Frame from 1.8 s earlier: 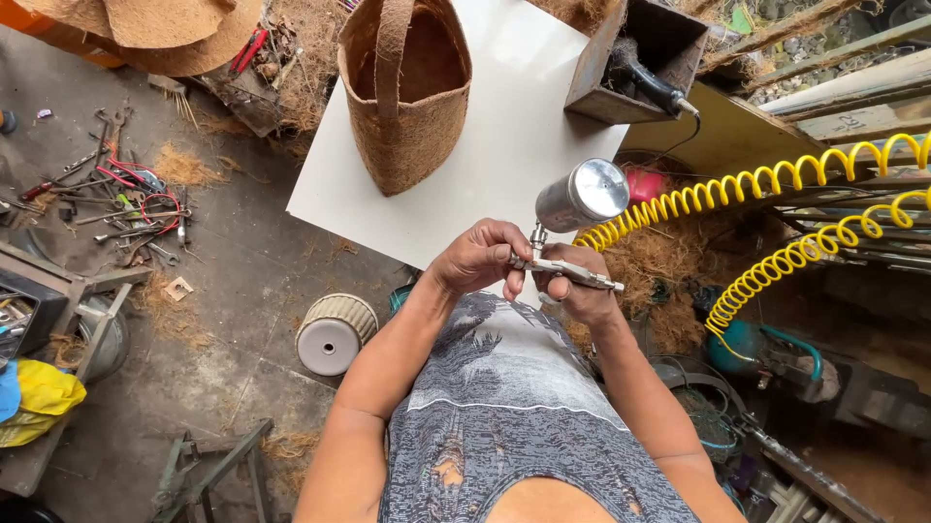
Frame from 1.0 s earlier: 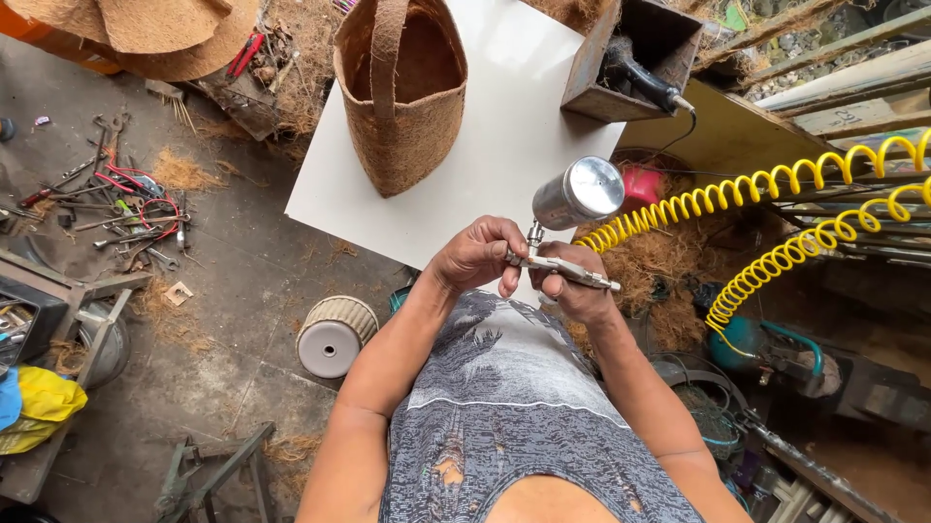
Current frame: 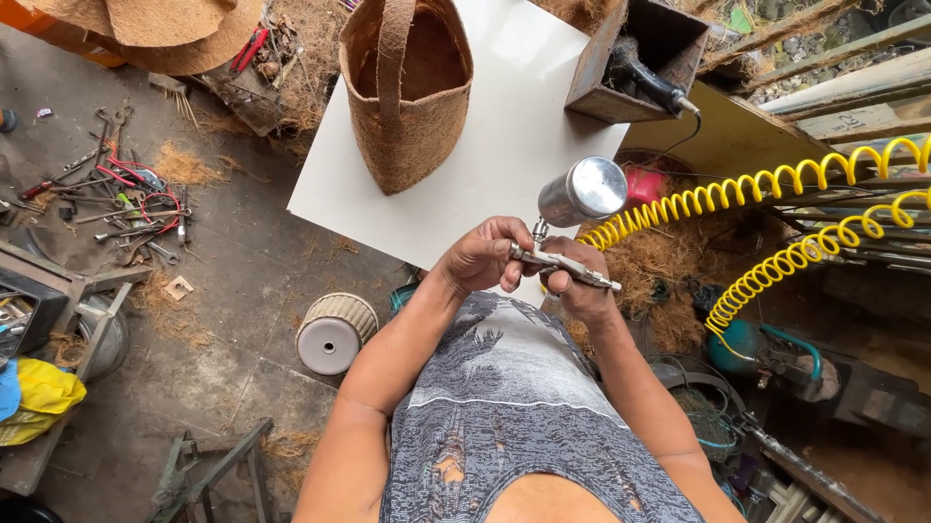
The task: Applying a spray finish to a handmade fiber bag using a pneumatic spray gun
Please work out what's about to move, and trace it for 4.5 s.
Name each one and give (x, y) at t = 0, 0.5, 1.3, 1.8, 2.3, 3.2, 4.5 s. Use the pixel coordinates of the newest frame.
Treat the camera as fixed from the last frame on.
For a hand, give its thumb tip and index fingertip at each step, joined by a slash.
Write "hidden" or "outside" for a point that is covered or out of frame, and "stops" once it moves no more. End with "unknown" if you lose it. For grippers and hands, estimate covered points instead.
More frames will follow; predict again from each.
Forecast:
metal spray gun with cup: (561, 244) (558, 241) (560, 247) (561, 242) (563, 125) (535, 101) (631, 239)
brown fiber bag with handle: (407, 94) (407, 94) (407, 94) (407, 94) (411, 82) (416, 84) (428, 130)
yellow coiled air hose: (749, 186) (752, 178) (756, 194) (755, 174) (738, 195) (729, 158) (789, 149)
left hand: (507, 246)/(529, 243) (504, 236)/(525, 236) (507, 239)/(524, 240) (508, 232)/(526, 232) (407, 130)/(376, 63) (425, 150)/(407, 136) (571, 272)/(572, 270)
right hand: (555, 280)/(535, 273) (552, 272)/(537, 272) (543, 277)/(541, 275) (542, 270)/(536, 258) (525, 156)/(526, 162) (494, 128)/(517, 138) (621, 308)/(610, 285)

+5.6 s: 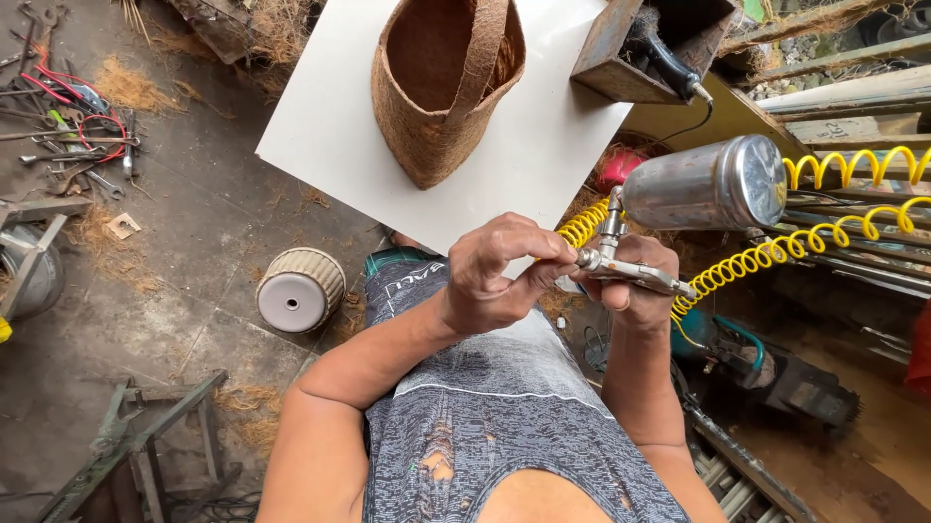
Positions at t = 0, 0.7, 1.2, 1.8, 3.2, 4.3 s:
metal spray gun with cup: (640, 237) (584, 85) (571, 81) (571, 103) (640, 199) (619, 218)
brown fiber bag with handle: (444, 87) (442, 78) (441, 72) (451, 72) (506, 93) (439, 75)
yellow coiled air hose: (822, 170) (753, 178) (741, 168) (735, 182) (766, 181) (806, 205)
left hand: (573, 263)/(560, 254) (420, 95)/(380, 59) (428, 110)/(399, 65) (442, 130)/(415, 83) (504, 164)/(485, 122) (425, 128)/(414, 92)
right hand: (613, 305)/(594, 276) (545, 105)/(553, 120) (527, 106)/(542, 122) (524, 134)/(541, 147) (607, 212)/(602, 224) (582, 215)/(564, 228)

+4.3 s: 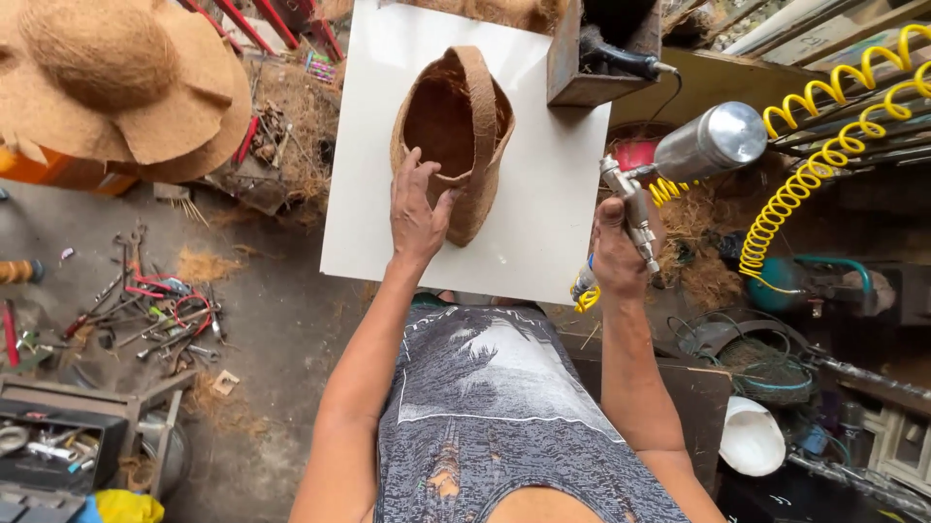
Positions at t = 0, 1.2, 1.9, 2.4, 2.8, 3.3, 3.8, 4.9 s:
metal spray gun with cup: (647, 186) (618, 224) stops
yellow coiled air hose: (800, 105) (820, 107) (815, 94) (812, 113) (811, 90) (813, 114) (813, 93) (814, 92)
left hand: (456, 190)/(438, 167) (563, 190)/(594, 196) (553, 180)/(588, 199) (548, 178)/(584, 199) (556, 192)/(585, 199) (542, 175)/(585, 202) (552, 186)/(585, 201) (546, 184)/(585, 202)
right hand: (615, 196)/(604, 215) (585, 248)/(580, 261) stops

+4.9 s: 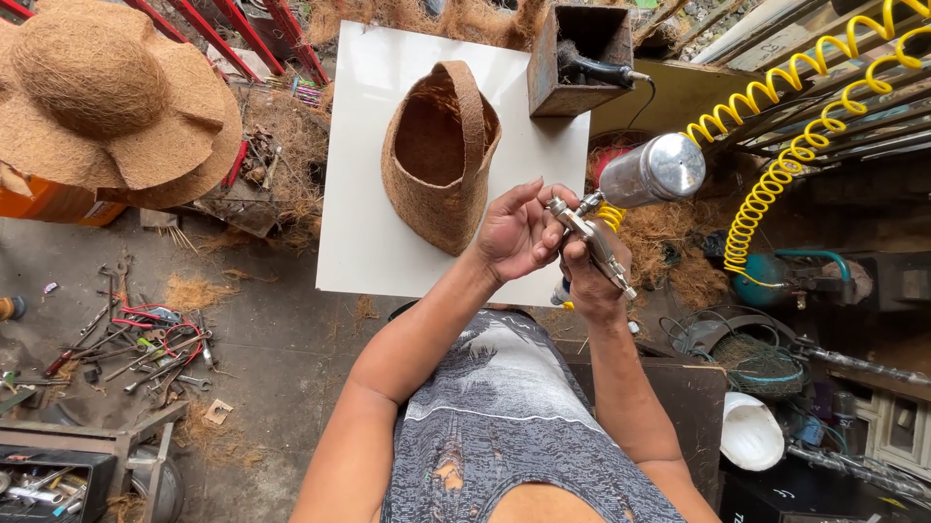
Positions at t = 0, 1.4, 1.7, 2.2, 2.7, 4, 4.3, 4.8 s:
yellow coiled air hose: (774, 81) (774, 101) (771, 85) (775, 102) (768, 85) (770, 90) (769, 104) (766, 84)

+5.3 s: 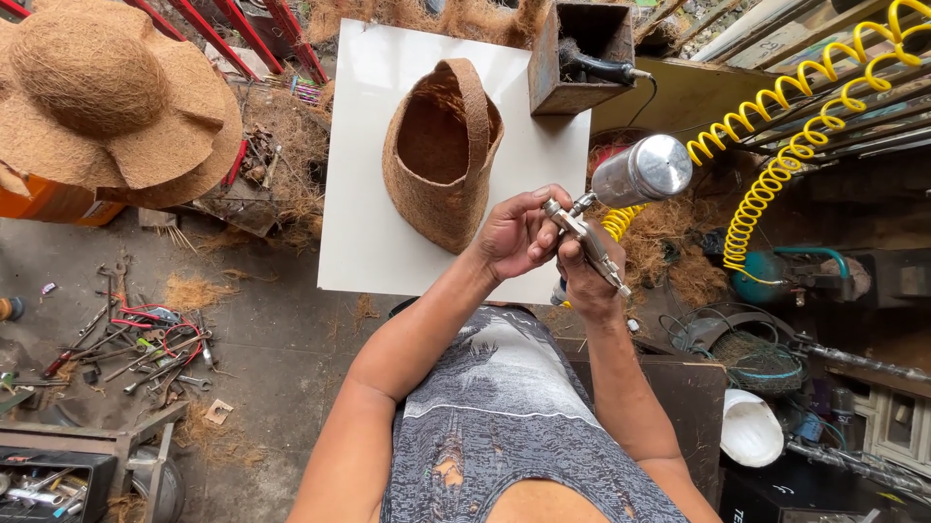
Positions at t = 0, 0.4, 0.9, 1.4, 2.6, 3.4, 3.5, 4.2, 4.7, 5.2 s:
metal spray gun with cup: (595, 221) (594, 219) (596, 220) (595, 221) (595, 222) (593, 222) (593, 223) (593, 225) (593, 225) (559, 164)
yellow coiled air hose: (771, 100) (769, 82) (772, 97) (772, 83) (771, 86) (772, 85) (772, 86) (771, 96) (769, 92) (717, 122)
left hand: (541, 195)/(566, 199) (537, 192)/(566, 198) (541, 195)/(567, 199) (541, 196)/(566, 198) (540, 197)/(565, 200) (533, 191)/(565, 200) (537, 195)/(565, 201) (539, 200)/(563, 203) (524, 183)/(566, 201) (448, 199)/(450, 201)
right hand: (570, 242)/(563, 255) (571, 241)/(565, 255) (570, 241)/(564, 254) (570, 241)/(563, 255) (568, 243)/(562, 255) (568, 243)/(562, 256) (568, 244)/(562, 257) (568, 247)/(561, 259) (569, 246)/(560, 256) (524, 177)/(537, 206)

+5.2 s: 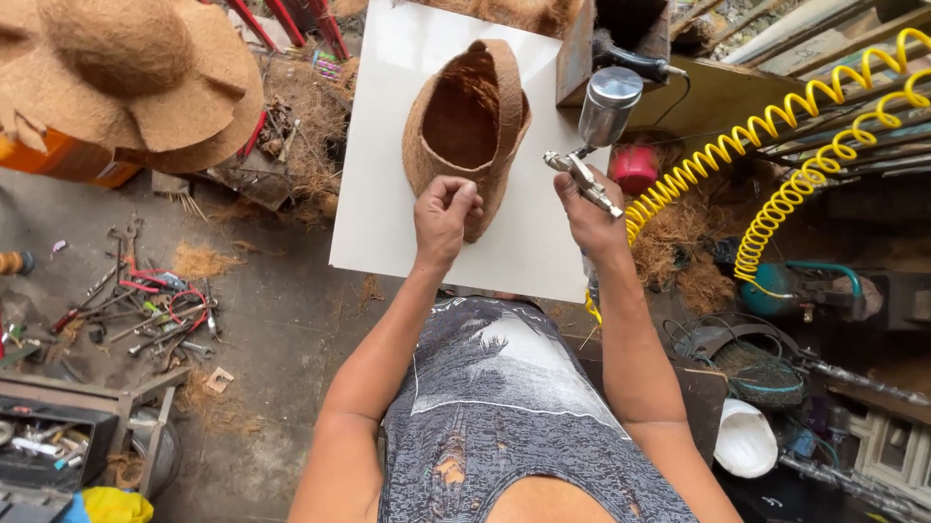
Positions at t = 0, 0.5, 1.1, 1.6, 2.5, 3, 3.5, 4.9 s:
metal spray gun with cup: (592, 157) (578, 171) (587, 188) (587, 188) (564, 133) (555, 131) (556, 136) (667, 116)
yellow coiled air hose: (764, 125) (741, 128) (747, 145) (745, 143) (724, 145) (710, 142) (710, 140) (789, 103)
left hand: (473, 183)/(474, 185) (472, 173)/(473, 160) (473, 173)/(472, 162) (474, 174)/(473, 163) (473, 177)/(468, 160) (471, 176)/(467, 161) (466, 176)/(461, 158) (468, 187)/(460, 174)
right hand: (555, 167)/(565, 197) (545, 179)/(552, 202) (552, 193)/(553, 209) (556, 193)/(561, 214) (523, 140)/(537, 159) (513, 136)/(525, 148) (517, 143)/(526, 158) (635, 110)/(621, 140)

